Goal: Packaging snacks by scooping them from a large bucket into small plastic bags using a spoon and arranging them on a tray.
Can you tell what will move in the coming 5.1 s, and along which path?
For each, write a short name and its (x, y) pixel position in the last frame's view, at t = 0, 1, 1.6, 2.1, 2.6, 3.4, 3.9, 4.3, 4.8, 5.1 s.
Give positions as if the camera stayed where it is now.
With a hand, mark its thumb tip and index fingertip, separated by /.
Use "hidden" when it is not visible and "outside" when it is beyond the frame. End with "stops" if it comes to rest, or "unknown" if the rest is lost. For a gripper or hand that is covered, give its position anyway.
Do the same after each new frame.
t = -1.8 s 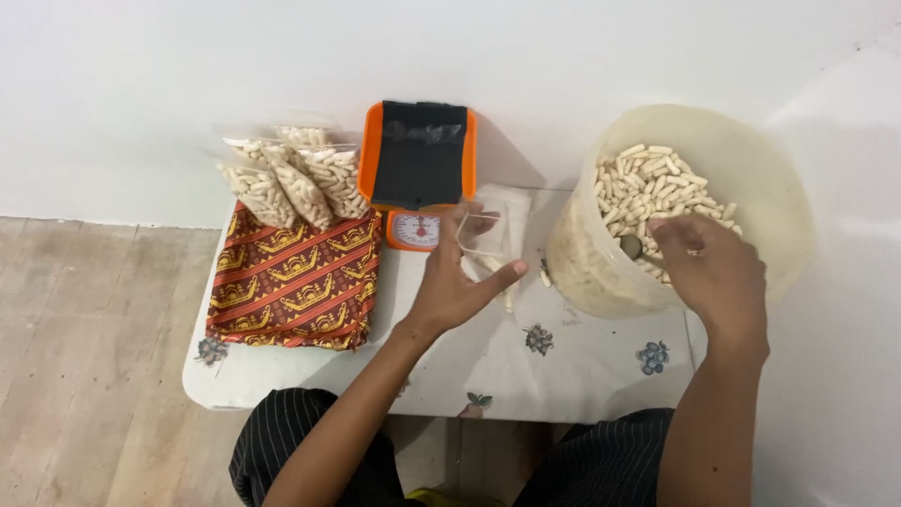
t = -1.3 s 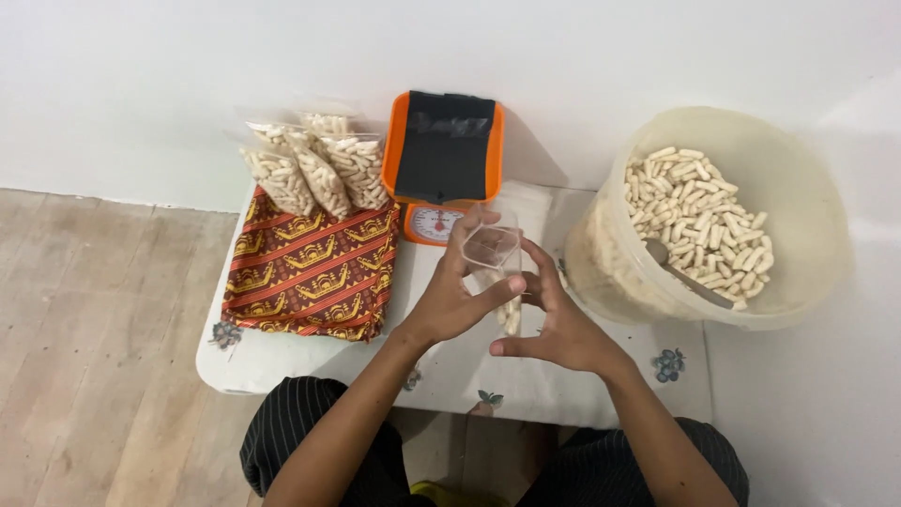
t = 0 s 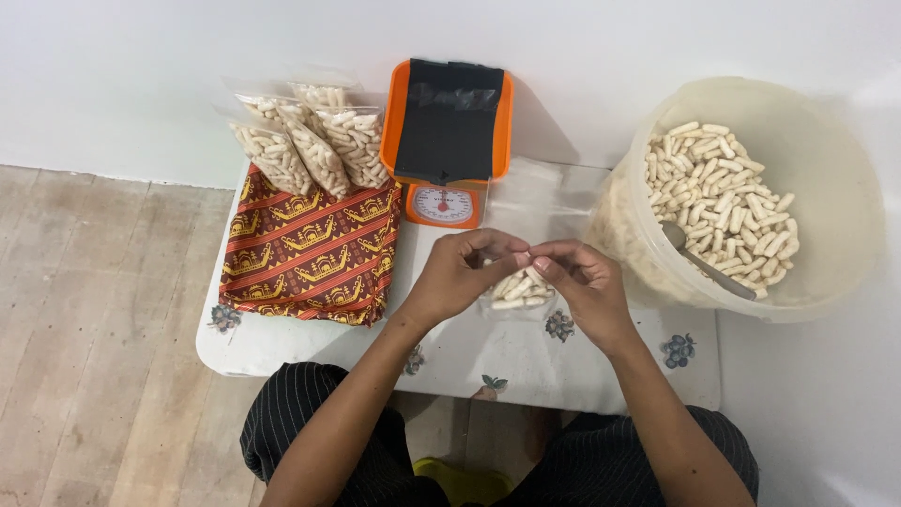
small clear zip bag of snacks: (521, 261) (517, 228) (516, 227) (516, 228) (512, 223) (533, 231) (524, 228) (485, 239) (487, 239) (519, 257)
metal spoon: (704, 265) (704, 265) (704, 265) (704, 265) (704, 265) (704, 265) (704, 265) (704, 265) (704, 265) (725, 249)
left hand: (519, 267)/(523, 248) (509, 249)/(509, 235) (509, 249)/(511, 234) (507, 252)/(508, 236) (504, 247)/(507, 244) (517, 260)/(517, 253) (512, 245)/(509, 239) (539, 260)/(451, 182) (537, 268)/(474, 182) (553, 302)/(517, 197)
right hand: (541, 263)/(535, 255) (564, 256)/(555, 241) (559, 272)/(557, 268) (552, 276)/(558, 274) (689, 239)/(692, 207) (561, 249)/(557, 251) (538, 253)/(535, 254) (487, 291)/(488, 281) (498, 332)/(509, 268) (714, 244)/(733, 221)

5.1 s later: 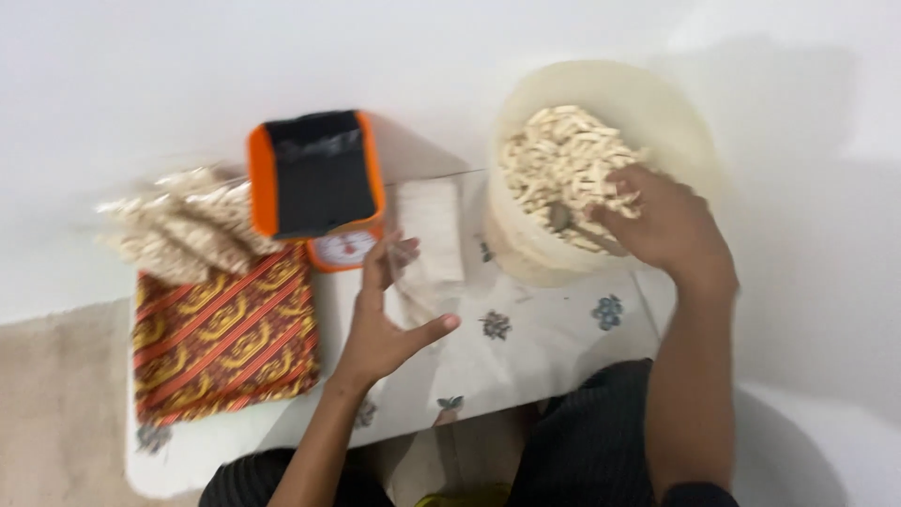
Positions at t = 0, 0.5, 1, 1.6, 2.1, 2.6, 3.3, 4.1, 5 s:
small clear zip bag of snacks: (415, 289) (443, 295) (439, 303) (456, 287) (486, 271) stops
metal spoon: (584, 230) (640, 172) (634, 205) (602, 192) (615, 184) (609, 188) (636, 156) (587, 191) (609, 174)
left hand: (458, 321)/(399, 231) (476, 325)/(428, 241) (476, 320)/(424, 244) (500, 299)/(442, 220) (530, 290)/(472, 215) (532, 294)/(476, 221) stops
right hand: (598, 216)/(612, 189) (644, 184)/(639, 175) (625, 208)/(627, 218) (613, 180)/(601, 180) (643, 166)/(630, 164) (640, 161)/(625, 155) (645, 153)/(638, 144) (611, 173)/(600, 170) (653, 150)/(639, 149)

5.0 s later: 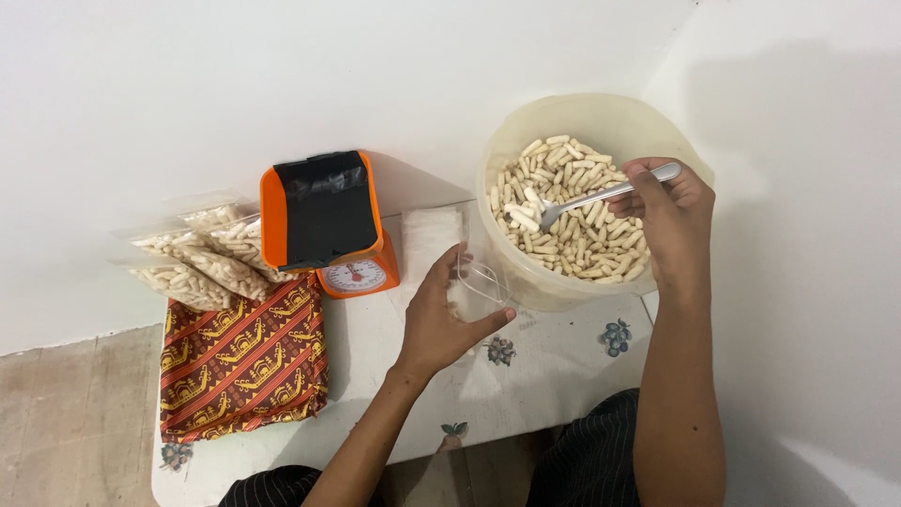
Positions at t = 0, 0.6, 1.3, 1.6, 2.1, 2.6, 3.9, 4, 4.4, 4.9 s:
small clear zip bag of snacks: (479, 292) (482, 292) (458, 287) (453, 293) (388, 284) (414, 328) (400, 310) (393, 303) (398, 302) (406, 284)
metal spoon: (598, 196) (543, 232) (610, 202) (574, 239) (582, 245) stops
left hand: (512, 315)/(462, 244) (515, 315)/(463, 245) (493, 298)/(451, 241) (476, 294)/(441, 237) (432, 298)/(341, 245) (406, 327)/(400, 312) (387, 320)/(388, 312) (379, 315)/(383, 308) (383, 321)/(385, 313) (406, 345)/(397, 312)
right hand: (640, 171)/(628, 170) (563, 206)/(551, 194) (630, 186)/(623, 176) (581, 237)/(596, 265) (423, 325)/(417, 257) (425, 322)/(419, 313) (429, 324)/(421, 320) (431, 328)/(420, 324) (434, 323)/(423, 316) (443, 304)/(433, 291)

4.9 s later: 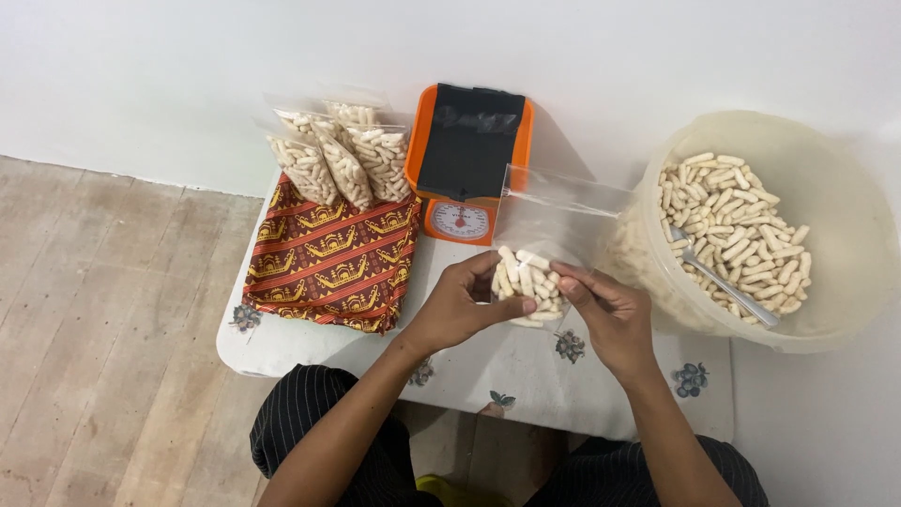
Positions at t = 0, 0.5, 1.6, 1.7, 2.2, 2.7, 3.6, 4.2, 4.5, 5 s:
small clear zip bag of snacks: (542, 253) (544, 253) (533, 280) (532, 280) (525, 270) (510, 275) (484, 277) (510, 283) (511, 278) (508, 286)
metal spoon: (718, 280) (718, 280) (718, 280) (718, 280) (718, 280) (718, 280) (718, 280) (686, 256) (688, 260) (678, 257)
left hand: (531, 311)/(525, 276) (530, 321)/(527, 273) (523, 296)/(522, 284) (521, 291)/(521, 282) (518, 290)/(517, 275) (512, 283)/(511, 273) (542, 292)/(464, 214) (538, 311)/(502, 233) (543, 312)/(505, 230) (545, 311)/(498, 229)
right hand: (569, 286)/(558, 269) (573, 283)/(561, 265) (545, 296)/(536, 290) (545, 294)/(534, 290) (532, 311)/(525, 299) (513, 355)/(513, 289) (486, 351)/(503, 286) (695, 293)/(694, 292) (695, 293)/(704, 272) (681, 297)/(691, 273)

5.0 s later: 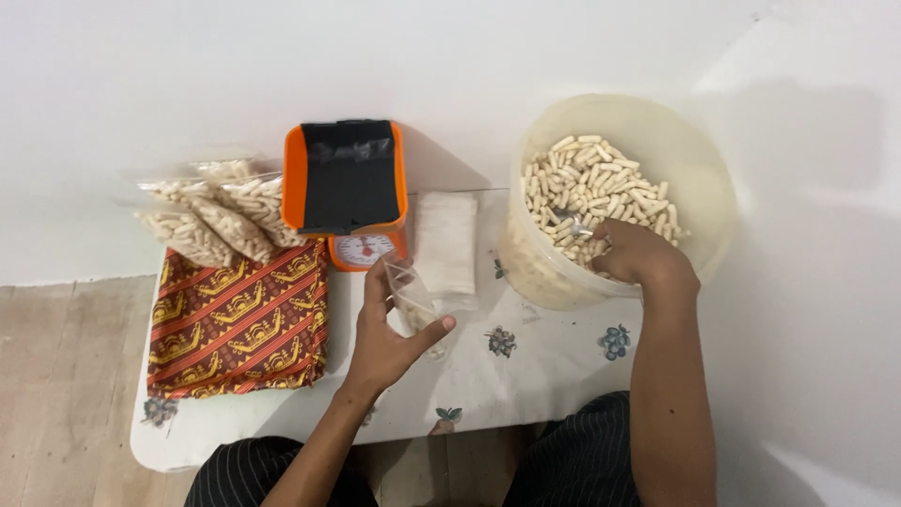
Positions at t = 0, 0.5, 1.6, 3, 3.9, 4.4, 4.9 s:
small clear zip bag of snacks: (415, 307) (414, 308) (418, 313) (487, 299) (476, 296) stops
metal spoon: (583, 231) (579, 247) (601, 219) (608, 228) (605, 223) (618, 207) (603, 216)
left hand: (455, 323)/(395, 252) (436, 317)/(378, 250) (452, 328)/(402, 257) (526, 321)/(486, 245) (516, 313)/(475, 243) stops
right hand: (593, 268)/(601, 242) (607, 260)/(615, 250) (612, 198)/(605, 216) (612, 218)/(599, 222) (625, 203)/(611, 209) (659, 181)/(641, 188) (622, 203)/(608, 206)

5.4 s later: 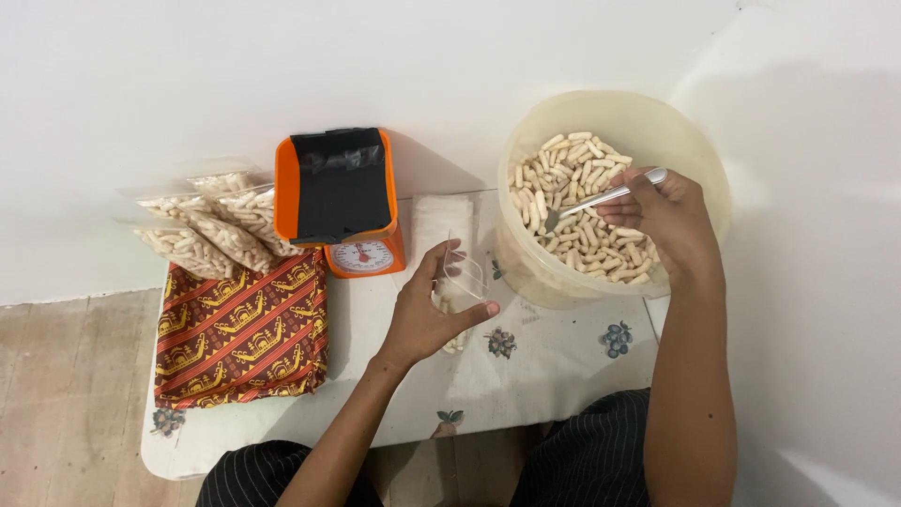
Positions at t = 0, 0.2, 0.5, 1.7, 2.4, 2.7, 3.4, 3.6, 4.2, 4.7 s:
small clear zip bag of snacks: (458, 293) (459, 293) (482, 294) (502, 273) (479, 277) (475, 279) (475, 277) (477, 277) (476, 279) (480, 284)
metal spoon: (597, 200) (602, 194) (619, 192) (582, 232) (584, 217) (580, 216) (581, 214) (587, 213) (604, 199) (612, 198)
left hand: (496, 310)/(456, 244) (497, 311)/(458, 245) (520, 318)/(479, 244) (546, 297)/(489, 227) (521, 303)/(471, 229) (518, 300)/(471, 233) (515, 297)/(470, 235) (516, 301)/(472, 237) (515, 301)/(472, 240) (521, 307)/(476, 242)
right hand: (635, 176)/(616, 185) (646, 172)/(627, 179) (668, 165)/(645, 170) (630, 200)/(606, 202) (603, 198)/(590, 196) (600, 198)/(587, 198) (603, 192)/(588, 202) (621, 183)/(600, 192) (656, 168)/(637, 177) (661, 165)/(643, 177)

